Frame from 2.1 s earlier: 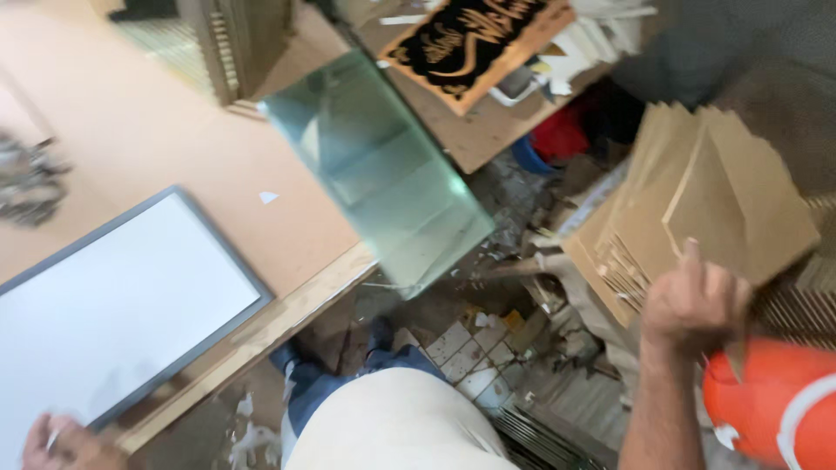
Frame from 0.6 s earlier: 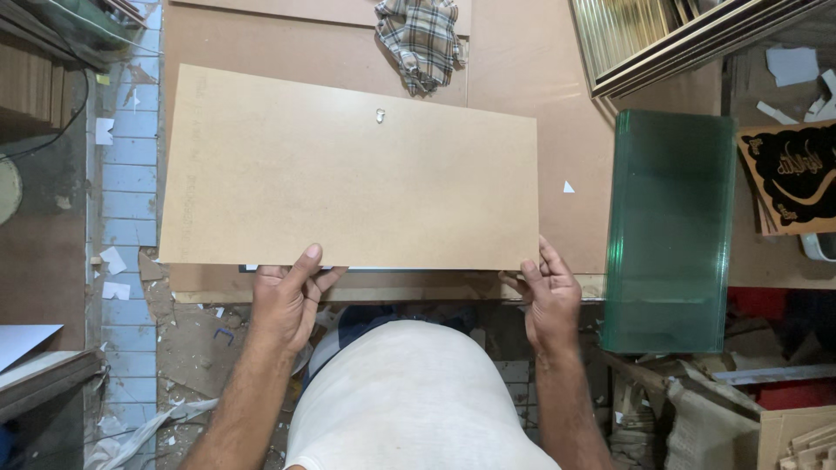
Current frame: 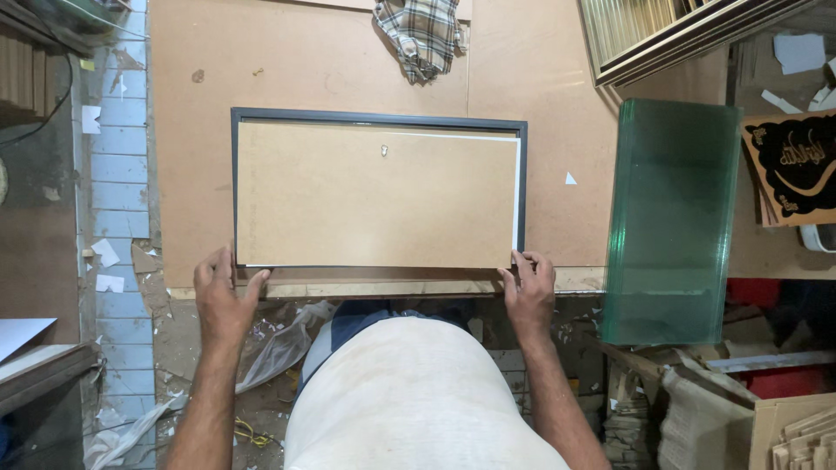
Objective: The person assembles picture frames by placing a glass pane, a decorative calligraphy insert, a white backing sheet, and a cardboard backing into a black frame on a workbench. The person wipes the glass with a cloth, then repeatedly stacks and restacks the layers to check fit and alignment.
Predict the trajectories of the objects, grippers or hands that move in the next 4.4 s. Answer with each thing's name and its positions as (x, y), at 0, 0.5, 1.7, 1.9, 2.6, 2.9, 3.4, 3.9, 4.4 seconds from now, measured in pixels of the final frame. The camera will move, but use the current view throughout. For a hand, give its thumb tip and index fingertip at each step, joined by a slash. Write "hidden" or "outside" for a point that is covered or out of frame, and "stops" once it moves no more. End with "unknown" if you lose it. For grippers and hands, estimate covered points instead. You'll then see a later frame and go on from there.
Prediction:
left hand: (265, 275)/(225, 245) (260, 267)/(236, 245) (254, 250)/(246, 240) (253, 250)/(223, 224) (262, 269)/(238, 238) stops
right hand: (502, 271)/(515, 251) (505, 259)/(520, 240) (501, 259)/(517, 243) (508, 251)/(527, 235) (503, 268)/(522, 250) stops

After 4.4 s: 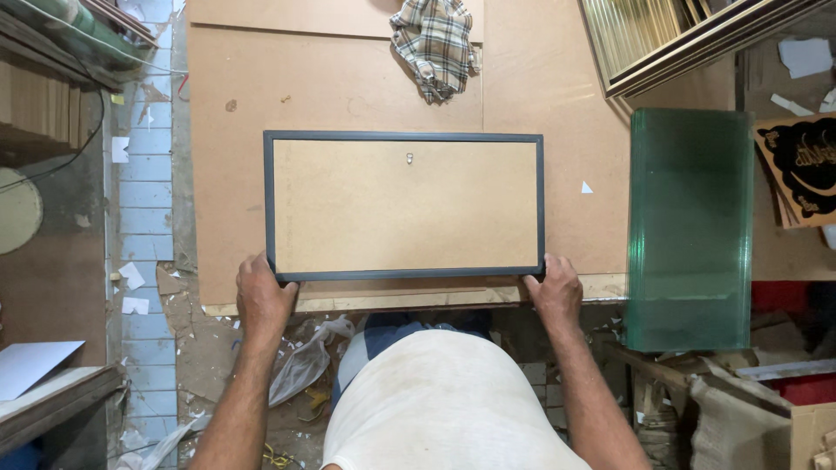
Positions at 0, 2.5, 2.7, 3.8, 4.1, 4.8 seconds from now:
black picture frame: (406, 205) (390, 194) (390, 194) hidden hidden hidden
black picture frame: hidden hidden outside (399, 196) stops
left hand: (297, 283)/(271, 253) (291, 270)/(229, 239) (290, 260)/(227, 243) (269, 259)/(253, 241) (295, 290)/(254, 242) (284, 285)/(258, 249)

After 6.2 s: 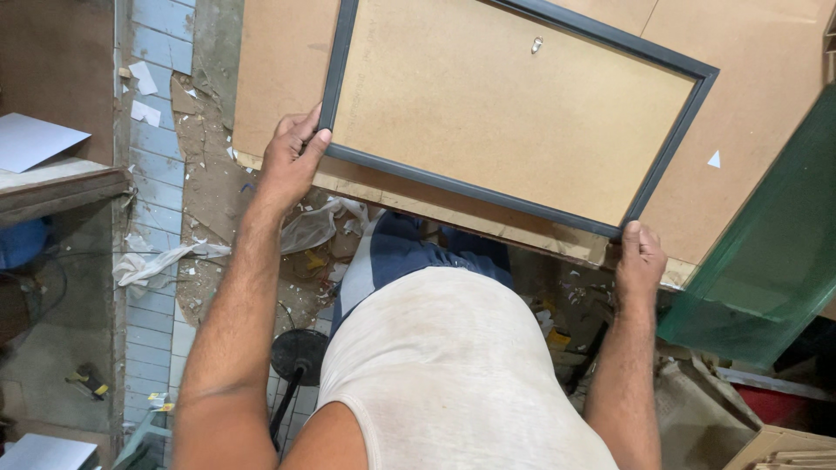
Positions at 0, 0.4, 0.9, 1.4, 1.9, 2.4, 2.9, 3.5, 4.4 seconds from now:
clear glass pane: hidden hidden hidden (807, 252) (833, 282) outside (631, 236) (494, 103) (512, 99)
left hand: (328, 133)/(324, 103) (327, 135)/(323, 104) (263, 114)/(266, 108) (310, 89)/(294, 78) (449, 183)/(431, 166) (587, 198)/(575, 167) (450, 157)/(445, 110) (336, 110)/(324, 66) (348, 109)/(332, 55)
right hand: (632, 221)/(621, 230) (632, 219)/(618, 225) (713, 301)/(744, 324) (722, 355)/(710, 348) (752, 386)/(730, 378) outside (781, 364)/(807, 344) (634, 196)/(663, 172) (628, 188)/(655, 166)

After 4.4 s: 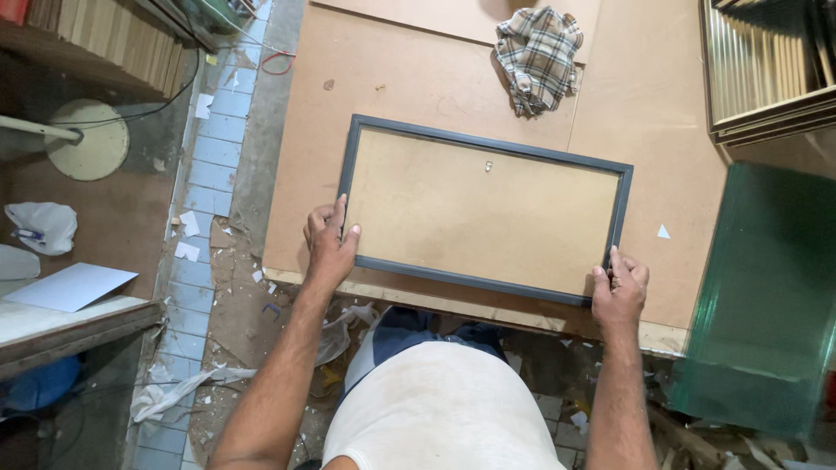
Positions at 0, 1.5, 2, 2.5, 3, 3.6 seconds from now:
clear glass pane: (485, 210) (461, 206) (461, 206) (461, 206) (461, 206) hidden
calligraphy sheet with white back: outside outside outside outside outside (472, 215)
left hand: (357, 230)/(344, 195) (379, 254)/(357, 222) unknown
right hand: (597, 270)/(614, 248) (625, 335)/(654, 312) outside outside outside (608, 292)/(617, 288)

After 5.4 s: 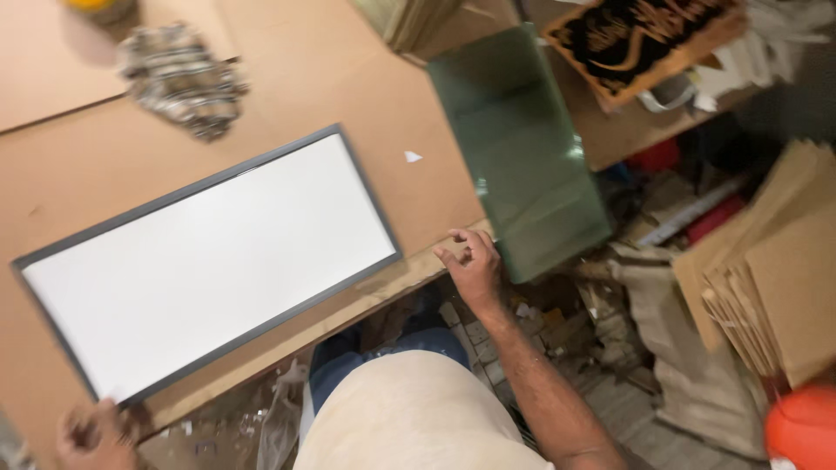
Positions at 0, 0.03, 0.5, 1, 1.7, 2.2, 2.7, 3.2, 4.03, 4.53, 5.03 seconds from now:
brown backing board with hanger: hidden hidden outside outside (249, 250) (222, 285) (221, 253) stops
right hand: (442, 250)/(455, 234) (459, 250)/(472, 235) (737, 297)/(806, 293) outside (502, 234)/(489, 210) (391, 253)/(388, 224) (372, 257)/(374, 221) (376, 251)/(377, 222) (394, 255)/(393, 241) outside unknown

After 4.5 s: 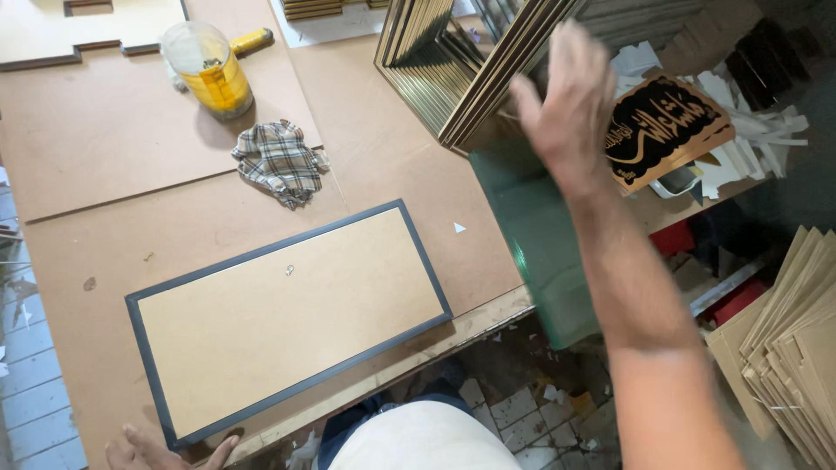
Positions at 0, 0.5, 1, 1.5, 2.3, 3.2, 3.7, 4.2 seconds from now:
black picture frame: hidden hidden (308, 185) (336, 285) (299, 313) stops
clear glass pane: hidden hidden hidden hidden hidden (558, 231) (584, 229) (629, 236)
left hand: (210, 433)/(119, 418) (186, 454)/outside (249, 363)/(228, 321) (178, 423)/(173, 388) (192, 451)/(158, 425) (259, 428)/(150, 443) (315, 425)/(229, 443) (336, 383)/(276, 370)

